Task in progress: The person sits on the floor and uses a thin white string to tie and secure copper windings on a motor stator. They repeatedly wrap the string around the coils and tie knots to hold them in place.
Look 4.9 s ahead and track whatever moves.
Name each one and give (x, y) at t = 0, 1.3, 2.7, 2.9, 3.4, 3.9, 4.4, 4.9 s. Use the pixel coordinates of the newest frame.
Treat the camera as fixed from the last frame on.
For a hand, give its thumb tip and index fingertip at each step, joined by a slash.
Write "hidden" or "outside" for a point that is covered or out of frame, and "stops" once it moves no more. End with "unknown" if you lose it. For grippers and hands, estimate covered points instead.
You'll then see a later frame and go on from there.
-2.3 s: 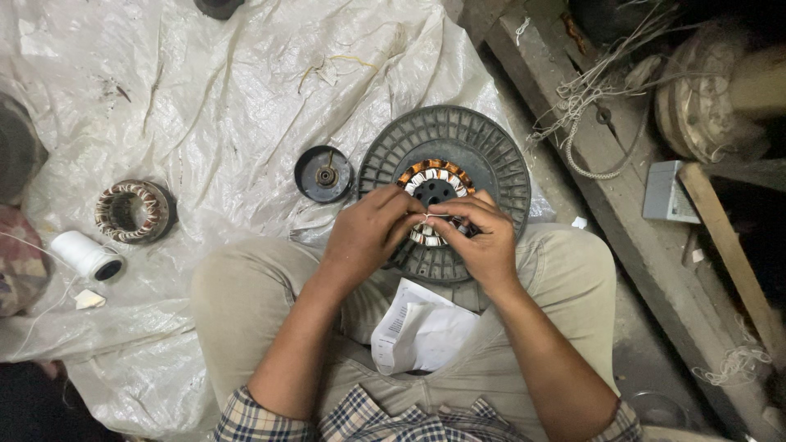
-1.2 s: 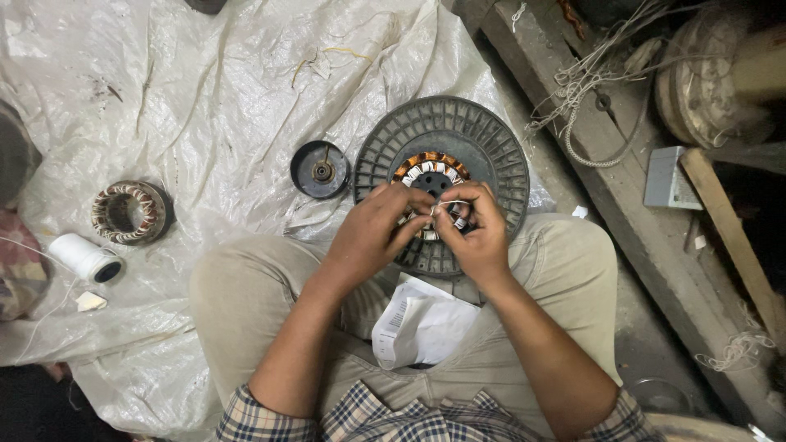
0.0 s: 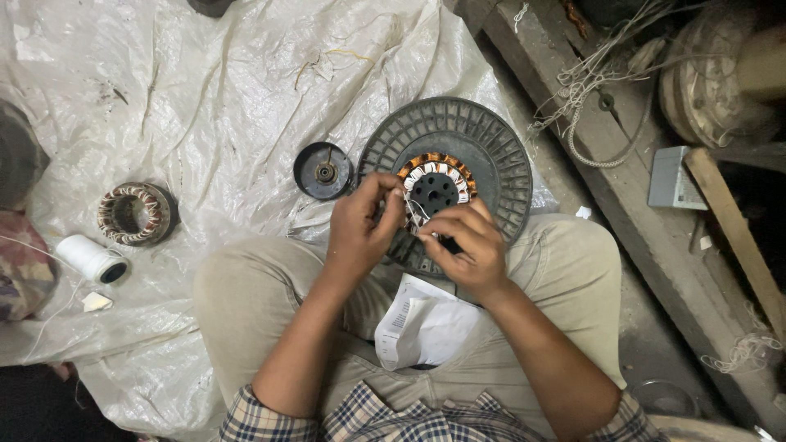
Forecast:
thin white string: (416, 209) (431, 217) (449, 217) (454, 217) (456, 218) (442, 217) (426, 212) (416, 211)
left hand: (398, 194)/(398, 192) (422, 219)/(424, 213) (423, 218)/(414, 205) (423, 214)/(417, 203) (427, 212)/(419, 201) (427, 218)/(429, 198) (416, 207)/(417, 198) (407, 198)/(402, 192)
right hand: (424, 234)/(427, 227) (438, 214)/(435, 203) (431, 221)/(436, 215) (435, 216)/(439, 212) (437, 211)/(447, 207) (434, 218)/(449, 220) (431, 218)/(440, 213) (419, 237)/(426, 231)

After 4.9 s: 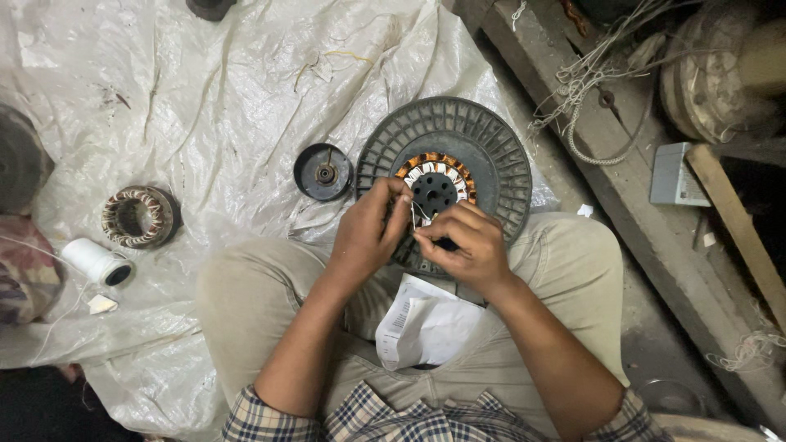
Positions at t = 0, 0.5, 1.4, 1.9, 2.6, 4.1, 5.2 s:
thin white string: (416, 211) (463, 204) (497, 206) (543, 231) (466, 215) stops
left hand: (407, 198)/(402, 193) (384, 186)/(380, 174) (407, 220)/(413, 213) (444, 220)/(445, 207) (447, 220)/(452, 210) (453, 217)/(451, 208) (454, 218)/(451, 209)
right hand: (419, 237)/(426, 232) (522, 187)/(519, 187) (537, 190)/(540, 180) (468, 244)/(468, 216) (477, 215)/(477, 206) (490, 210)/(491, 209) (488, 215)/(489, 215)

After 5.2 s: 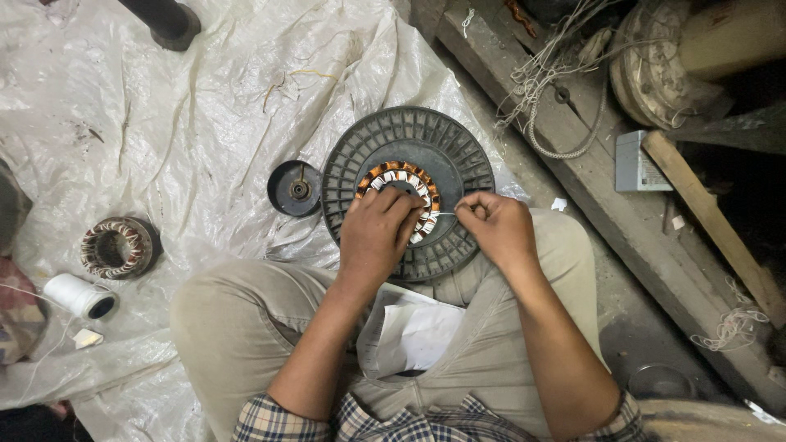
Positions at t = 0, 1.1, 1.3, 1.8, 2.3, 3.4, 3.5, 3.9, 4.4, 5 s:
thin white string: (445, 214) (443, 213) (443, 215) (445, 216) (446, 218) (448, 212) (458, 210) (361, 246) (468, 207) (436, 212)
left hand: (423, 213)/(419, 205) (423, 214)/(421, 208) (424, 214)/(423, 208) (425, 220)/(426, 212) (426, 220)/(426, 212) (390, 201)/(377, 194) (343, 189)/(326, 189) (205, 225)/(201, 227) (386, 204)/(378, 194) (420, 209)/(405, 204)
right hand: (461, 211)/(463, 211) (452, 208)/(457, 201) (452, 214)/(455, 207) (462, 216)/(461, 226) (460, 221)/(456, 236) (467, 194)/(464, 192) (481, 185)/(474, 187) (427, 232)/(421, 205) (507, 172)/(522, 171) (436, 217)/(441, 200)

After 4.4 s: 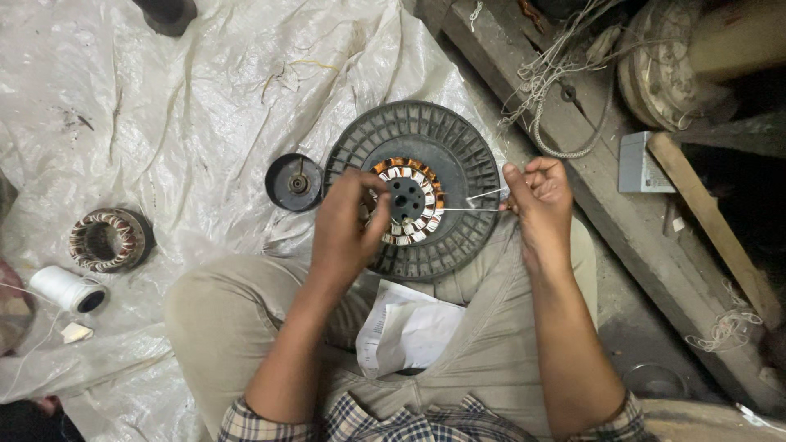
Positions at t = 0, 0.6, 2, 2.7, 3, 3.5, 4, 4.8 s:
thin white string: (469, 206) (437, 211) (458, 235) (441, 217) (439, 220) (461, 240) (459, 237) (454, 233)
left hand: (386, 202)/(378, 191) (420, 208)/(406, 202) (435, 222)/(430, 201) (425, 222)/(428, 199) (426, 218)/(412, 208) (430, 223)/(423, 209) (435, 224)/(433, 213) (426, 218)/(416, 204)
right hand: (510, 170)/(524, 169) (437, 216)/(442, 199) (470, 201)/(459, 208) (450, 221)/(449, 216) (449, 226)/(451, 218) (474, 215)/(479, 205) (471, 212)/(475, 201) (449, 212)/(451, 203)

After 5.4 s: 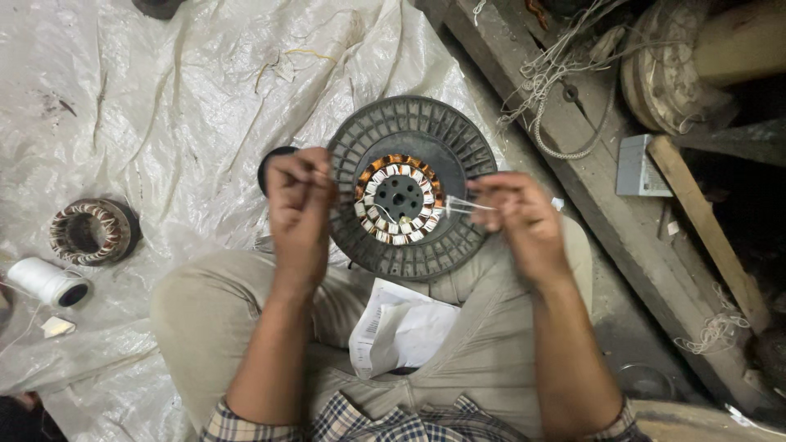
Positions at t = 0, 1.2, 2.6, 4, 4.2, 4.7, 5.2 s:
thin white string: (462, 206) (463, 209) (439, 206) (494, 197) (492, 197) (463, 197) (461, 199)
left hand: (332, 179)/(310, 175) (409, 203)/(401, 194) (396, 196)/(392, 189) (434, 220)/(436, 196) (428, 225)/(438, 202) (423, 236)/(437, 211) (424, 239)/(439, 206)
right hand: (497, 197)/(482, 182) (482, 186)/(482, 182) (448, 209)/(453, 201) (562, 166)/(557, 169) (555, 168)/(551, 167) (485, 194)/(487, 185) (480, 193)/(483, 181)

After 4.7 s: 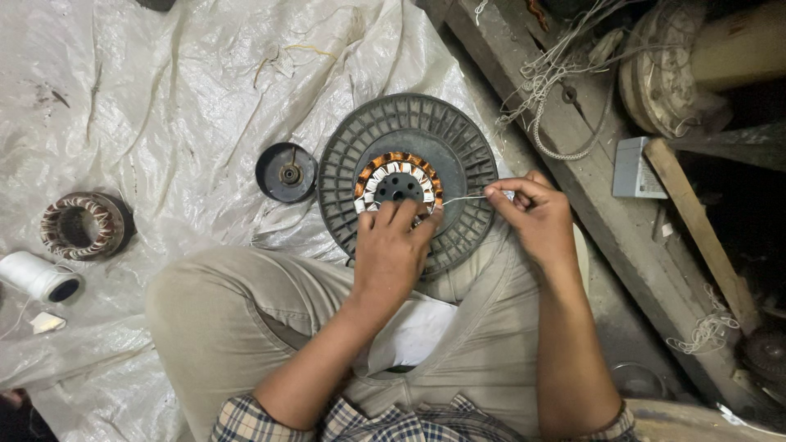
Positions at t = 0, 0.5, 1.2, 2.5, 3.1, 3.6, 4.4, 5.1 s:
thin white string: (464, 198) (463, 200) (455, 203) (447, 206) (444, 202) (426, 200) (485, 213) (506, 207)
left hand: (425, 237)/(440, 212) (426, 239)/(442, 207) (428, 242)/(441, 209) (427, 250)/(440, 208) (428, 248)/(439, 208) (433, 258)/(433, 222) stops
right hand: (487, 195)/(489, 187) (482, 195)/(486, 183) (469, 202)/(468, 195) (457, 217)/(461, 209) (451, 211)/(453, 200) (420, 211)/(417, 197) (690, 188)/(673, 201) (651, 181)/(649, 184)

